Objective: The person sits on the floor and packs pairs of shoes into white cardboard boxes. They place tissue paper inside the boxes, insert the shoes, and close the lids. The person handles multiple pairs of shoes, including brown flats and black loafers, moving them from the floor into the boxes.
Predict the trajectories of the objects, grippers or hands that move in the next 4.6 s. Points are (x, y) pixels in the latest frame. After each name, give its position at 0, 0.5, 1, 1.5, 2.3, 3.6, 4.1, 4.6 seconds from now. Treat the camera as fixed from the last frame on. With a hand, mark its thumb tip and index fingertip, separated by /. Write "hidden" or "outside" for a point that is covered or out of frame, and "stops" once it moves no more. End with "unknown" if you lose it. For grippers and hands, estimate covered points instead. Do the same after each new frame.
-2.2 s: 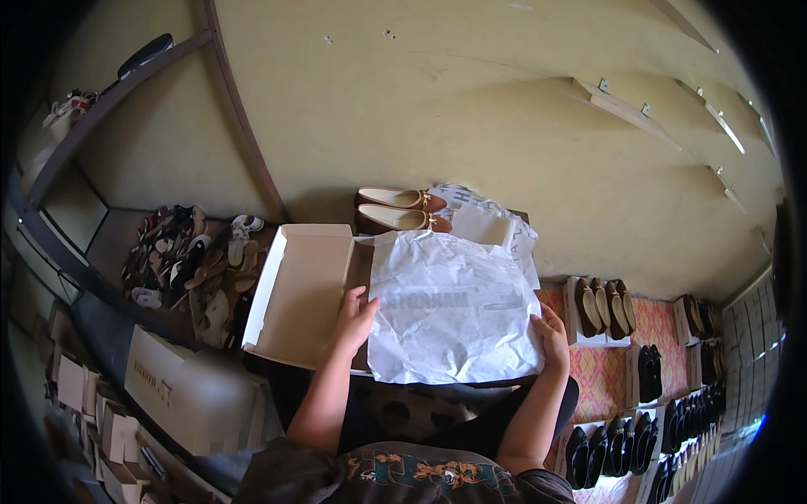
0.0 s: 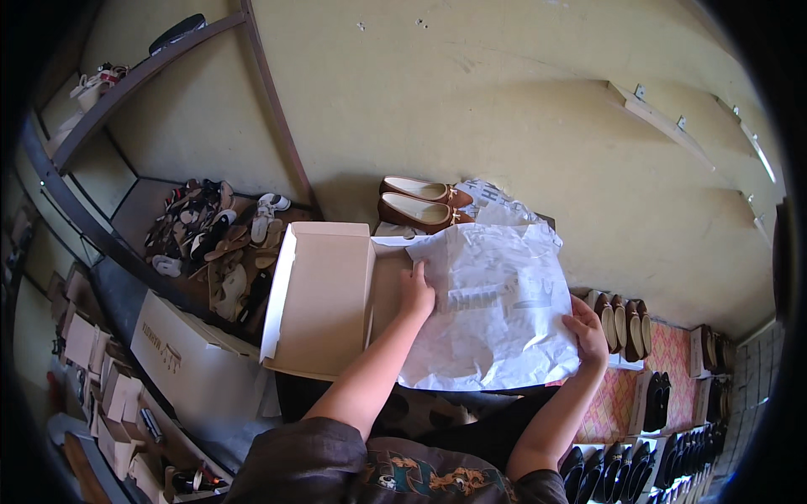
left hand: (424, 282)/(425, 261) (428, 287)/(426, 267) (433, 295)/(433, 269) (435, 310)/(440, 271) (419, 326)/(428, 270) (437, 294)/(434, 271) (436, 302)/(437, 271) (429, 365)/(442, 306)
right hand: (565, 318)/(563, 296) (566, 312)/(556, 285) (555, 308)/(546, 284) (560, 313)/(552, 288) (563, 314)/(555, 288) (559, 317)/(551, 293) stops

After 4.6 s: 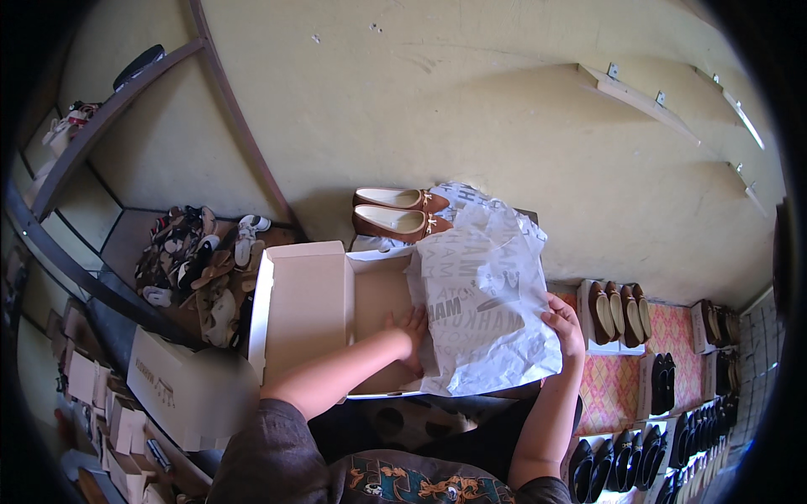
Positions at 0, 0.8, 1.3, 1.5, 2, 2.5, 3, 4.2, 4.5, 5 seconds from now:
brown flat shoe with bow: (401, 199) (401, 199) (401, 199) (401, 199) (401, 199) (407, 200) (403, 194) (363, 303) (395, 326) (409, 327)
left hand: (418, 376)/(427, 315) (424, 379)/(427, 316) (424, 384)/(429, 322) (419, 384)/(428, 323) (417, 351)/(417, 318) (391, 203)/(394, 203) (393, 192)/(395, 194) (369, 301)/(387, 275) (380, 319)/(393, 291) (387, 324)/(397, 300)
right hand: (544, 317)/(534, 294) (544, 317)/(534, 294) (533, 315)/(523, 300) (534, 317)/(524, 310) (536, 321)/(523, 311) (537, 309)/(525, 307) (532, 311)/(524, 312) (535, 311)/(525, 310) stops

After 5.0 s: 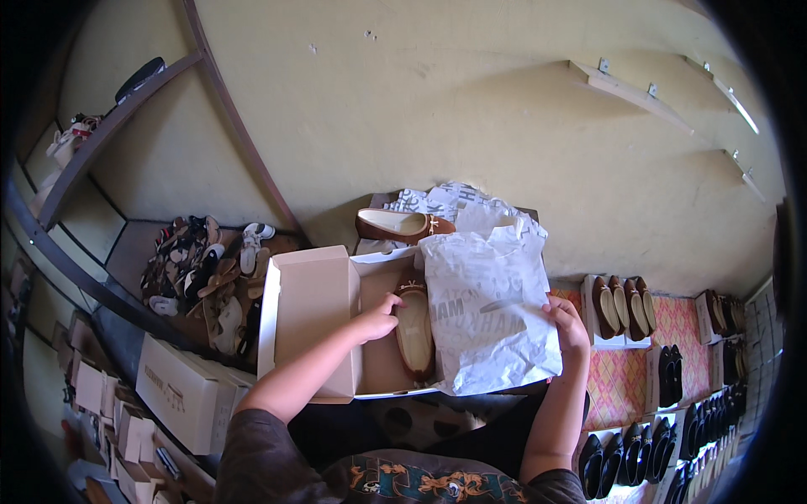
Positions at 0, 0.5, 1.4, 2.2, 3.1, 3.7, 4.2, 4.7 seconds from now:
printed white tissue paper sheet: (489, 312) (484, 311) (446, 319) (290, 330) (352, 328) (355, 325) (370, 317) (368, 319)
left hand: (394, 326)/(402, 302) (406, 342)/(392, 291) (379, 319)/(372, 290) (325, 334)/(318, 311) (423, 420)/(400, 383) (401, 372)/(400, 371) (402, 375)/(396, 362) (424, 373)/(421, 363)
right hand: (545, 308)/(534, 306) (549, 301)/(536, 297) (471, 295)/(470, 278) (388, 297)/(389, 266) (383, 300)/(382, 278) (376, 296)/(381, 294) (379, 305)/(376, 288) (383, 302)/(382, 286)

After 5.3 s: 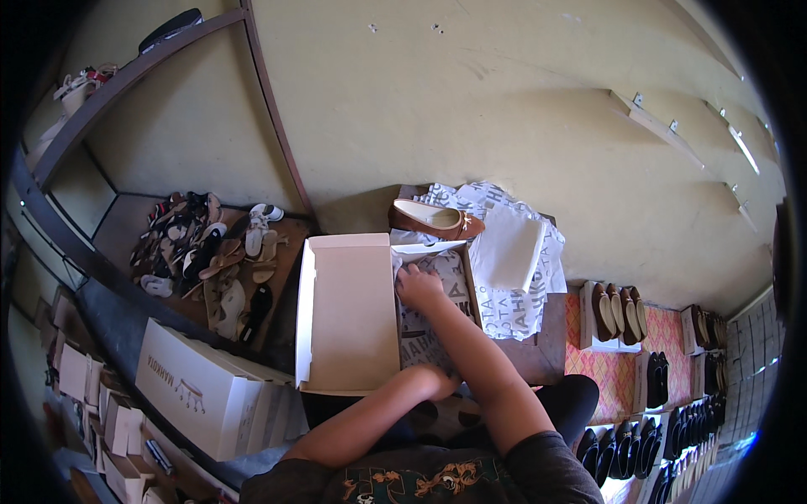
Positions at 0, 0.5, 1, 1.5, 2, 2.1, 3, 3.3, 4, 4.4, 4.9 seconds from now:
brown flat shoe with bow: (435, 219) (435, 219) (435, 219) (436, 223) (422, 216) (418, 228) (422, 308) (420, 309) (419, 314) stops
left hand: (467, 373)/(443, 384) (449, 375)/(434, 372) (439, 277)/(437, 277) (431, 246)/(437, 246) (427, 220)/(417, 216) (415, 233)/(417, 232) (432, 405)/(411, 389) (430, 404)/(408, 390) (429, 404)/(408, 389) (354, 345)/(339, 319) (326, 315)/(330, 292)
right hand: (401, 286)/(403, 275) (426, 299)/(419, 281) (451, 226)/(449, 216) (459, 241)/(457, 230) (441, 277)/(448, 238) (438, 309)/(437, 264) (428, 365)/(410, 342) (421, 369)/(409, 341) (422, 366)/(406, 341) (455, 326)/(453, 298) (474, 318)/(474, 298)

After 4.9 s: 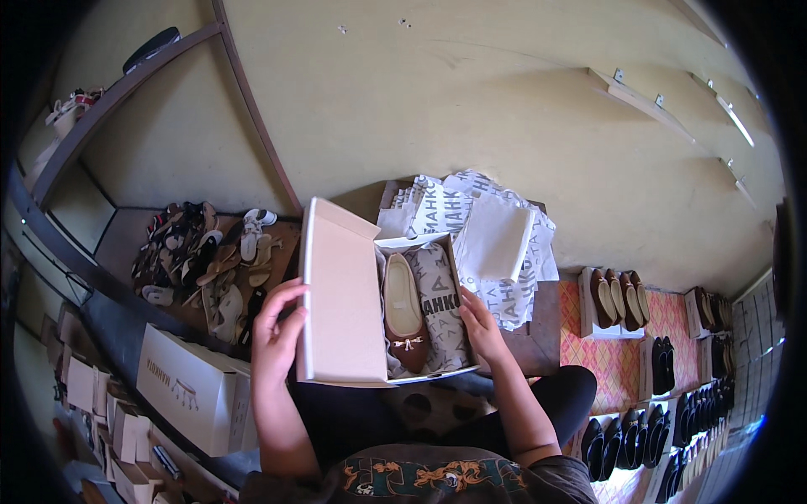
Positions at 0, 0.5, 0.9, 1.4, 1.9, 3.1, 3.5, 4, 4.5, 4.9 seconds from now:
white Mahkota shoebox: (385, 302) (429, 300) (426, 307) (423, 308) (374, 297) (158, 385) (154, 380) (144, 382) stops
left hand: (305, 310)/(307, 288) (431, 330)/(437, 313) (436, 344)/(442, 322) (388, 326)/(383, 318) (349, 369)/(326, 318) (163, 435)/(171, 415) (159, 430)/(169, 414) (268, 403)/(245, 368) (554, 302)/(564, 292) (603, 301)/(601, 307)
right hand: (461, 309)/(461, 289) (479, 314)/(475, 292) (468, 328)/(471, 308) (467, 325)/(476, 304) (445, 341)/(451, 303) (219, 403)/(173, 337) (203, 394)/(175, 335) (273, 387)/(225, 308) (594, 291)/(613, 260) (634, 341)/(629, 343)

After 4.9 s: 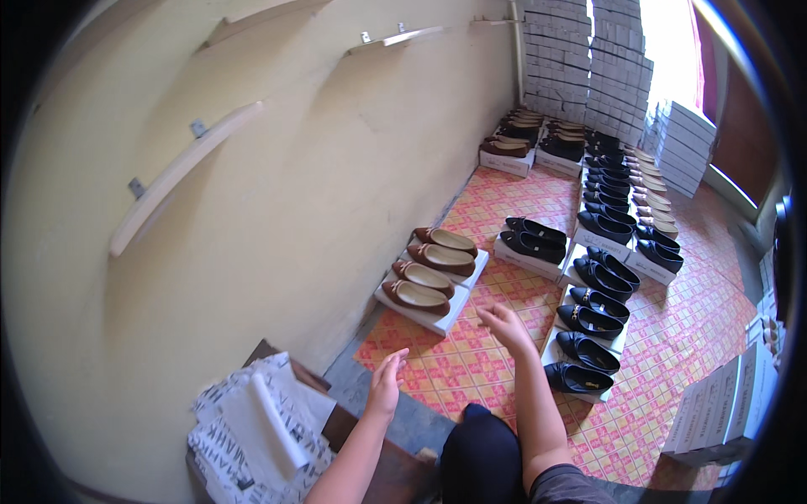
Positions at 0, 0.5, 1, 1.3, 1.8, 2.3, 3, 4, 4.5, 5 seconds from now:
white Mahkota shoebox: (421, 300) (421, 300) (421, 302) (426, 302) (449, 333) (346, 357) outside outside outside outside
pair of brown flats with bows: (420, 287) (420, 287) (420, 287) (426, 291) (452, 320) (345, 323) (284, 488) outside (208, 485) (210, 450)
left hand: (395, 356)/(406, 350) (406, 344)/(402, 353) (422, 343)/(413, 346) (423, 343)/(410, 343) (417, 337)/(406, 347) (344, 387)/(314, 370) outside (270, 502)/outside (205, 491)/(198, 487) (203, 447)/(206, 443)
right hand: (479, 313)/(479, 314) (444, 336)/(462, 320) (440, 331)/(448, 335) (449, 332)/(448, 335) (478, 381)/(476, 378) (422, 423)/(421, 404) (333, 482)/(328, 468) (328, 492)/(316, 483) (330, 497)/(323, 484) (338, 500)/(332, 485)

